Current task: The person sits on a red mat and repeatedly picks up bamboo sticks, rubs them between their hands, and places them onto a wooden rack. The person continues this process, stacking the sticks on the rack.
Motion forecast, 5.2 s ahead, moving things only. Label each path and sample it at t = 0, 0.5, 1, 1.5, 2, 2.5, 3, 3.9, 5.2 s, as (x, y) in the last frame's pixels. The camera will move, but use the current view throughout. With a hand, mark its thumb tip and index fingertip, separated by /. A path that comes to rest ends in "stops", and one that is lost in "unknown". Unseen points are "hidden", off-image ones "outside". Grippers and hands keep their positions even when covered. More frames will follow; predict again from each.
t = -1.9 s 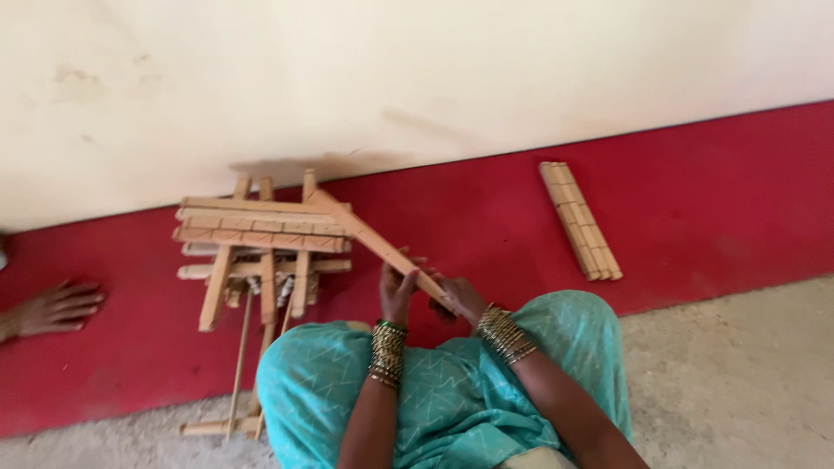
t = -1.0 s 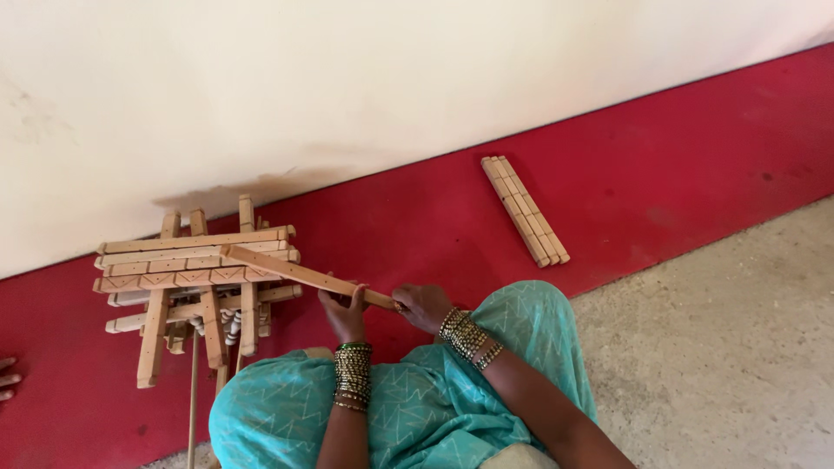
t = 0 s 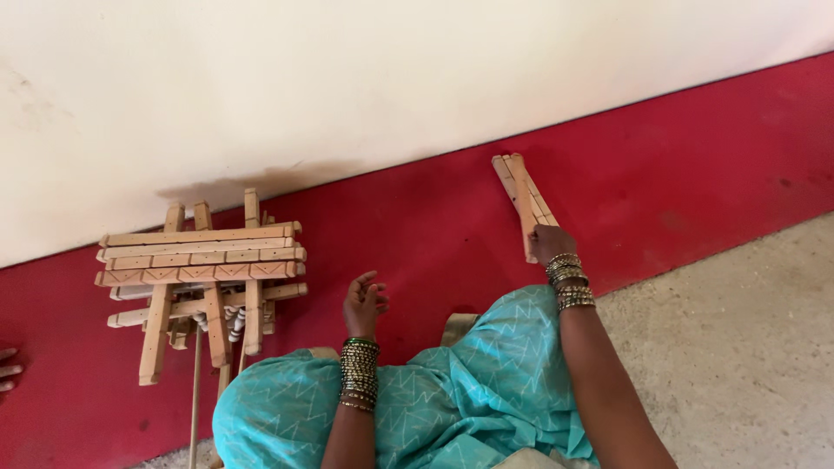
plain brown bamboo stick: (525, 208) (530, 199) (496, 211) (508, 213) stops
zigzag-marked bamboo stick: (198, 274) (198, 274) (198, 274) (198, 274) (198, 274) (198, 274) (202, 272) (215, 227) (400, 296)
left hand: (373, 285)/(374, 274) (372, 285)/(374, 274) (373, 284)/(374, 273) (375, 283)/(376, 272) (369, 280)/(359, 269) (314, 270)/(325, 262) (277, 266)/(294, 262) (331, 261)/(297, 248) (368, 296)/(352, 274)
right hand: (527, 234)/(533, 234) (521, 230)/(521, 229) (515, 246)/(518, 246) (531, 239)/(539, 243) (527, 237)/(534, 240) (491, 244)/(493, 244) (493, 247)/(496, 247) (470, 254)/(487, 253) (357, 270)/(346, 275)

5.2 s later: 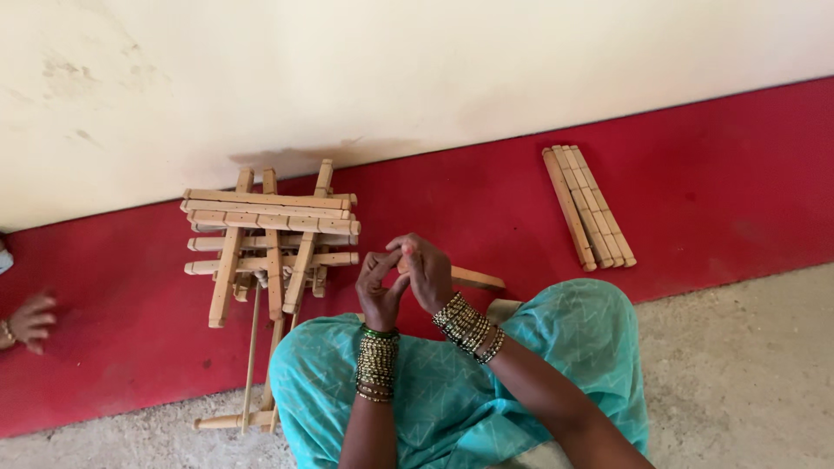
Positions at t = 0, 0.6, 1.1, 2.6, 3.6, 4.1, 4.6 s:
zigzag-marked bamboo stick: (451, 274) (443, 269) (417, 278) (557, 207) stops
pale notched bamboo stick: (274, 223) (274, 223) (274, 223) (274, 223) (274, 223) (274, 223) (293, 219)
left hand: (415, 274)/(402, 251) (393, 260)/(384, 238) (351, 261)/(338, 251) (402, 271)/(393, 247) (395, 264)/(389, 252) (335, 228)/(347, 223) (380, 236)/(372, 226)
right hand: (408, 247)/(395, 251) (426, 254)/(424, 254) (443, 283)/(447, 276) (552, 223)/(567, 229) (568, 219)/(575, 220) (520, 215)/(533, 231) (507, 234)/(500, 241)

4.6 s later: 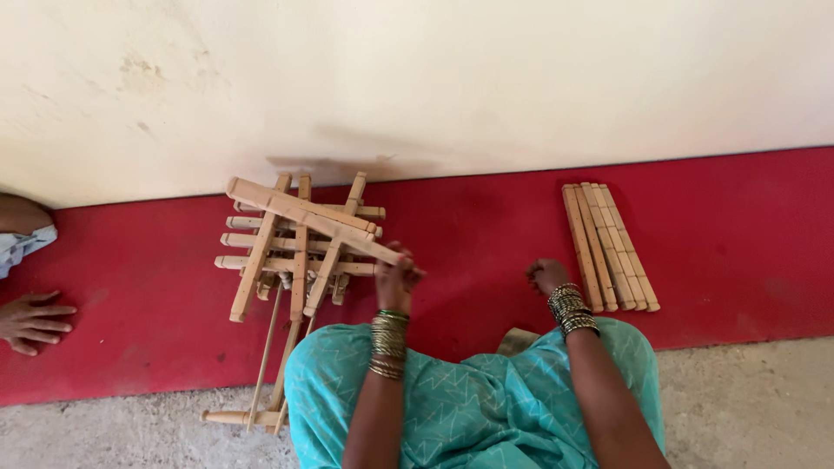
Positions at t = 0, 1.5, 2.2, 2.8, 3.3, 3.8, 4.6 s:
pale notched bamboo stick: (326, 227) (386, 280) (568, 235) (578, 249) stops
pale segmented bamboo stick: (302, 212) (302, 212) (302, 212) (302, 212) (302, 212) (295, 218) (490, 215)
left hand: (405, 254)/(398, 243) (348, 272)/(375, 266) (421, 270)/(414, 250) (426, 277)/(414, 254) (406, 267)/(397, 254) (342, 239)/(358, 233) (473, 297)/(473, 288)
right hand: (530, 267)/(522, 272) (434, 309)/(441, 291) (562, 258)/(582, 255) (575, 269)/(601, 260) (565, 250)/(578, 247) (503, 276)/(504, 273) (540, 201)/(511, 207)

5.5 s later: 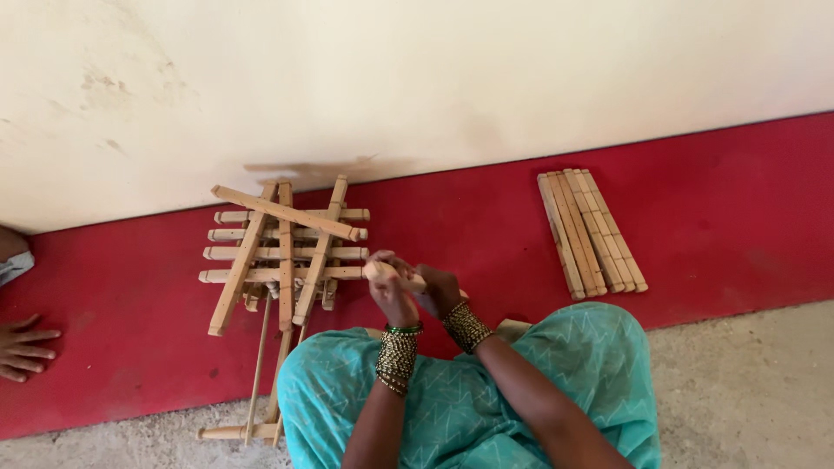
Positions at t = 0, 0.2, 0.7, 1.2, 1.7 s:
pale segmented bamboo stick: (413, 281) (416, 281) (378, 301) (372, 292) (529, 200)
left hand: (391, 264)/(389, 252) (389, 253)/(389, 269) (274, 265)/(298, 276) (276, 270)/(289, 269) (378, 248)/(365, 231)
right hand: (403, 280)/(410, 274) (396, 284)/(402, 270) (441, 344)/(443, 345) (440, 314)/(459, 298) (531, 245)/(538, 250)

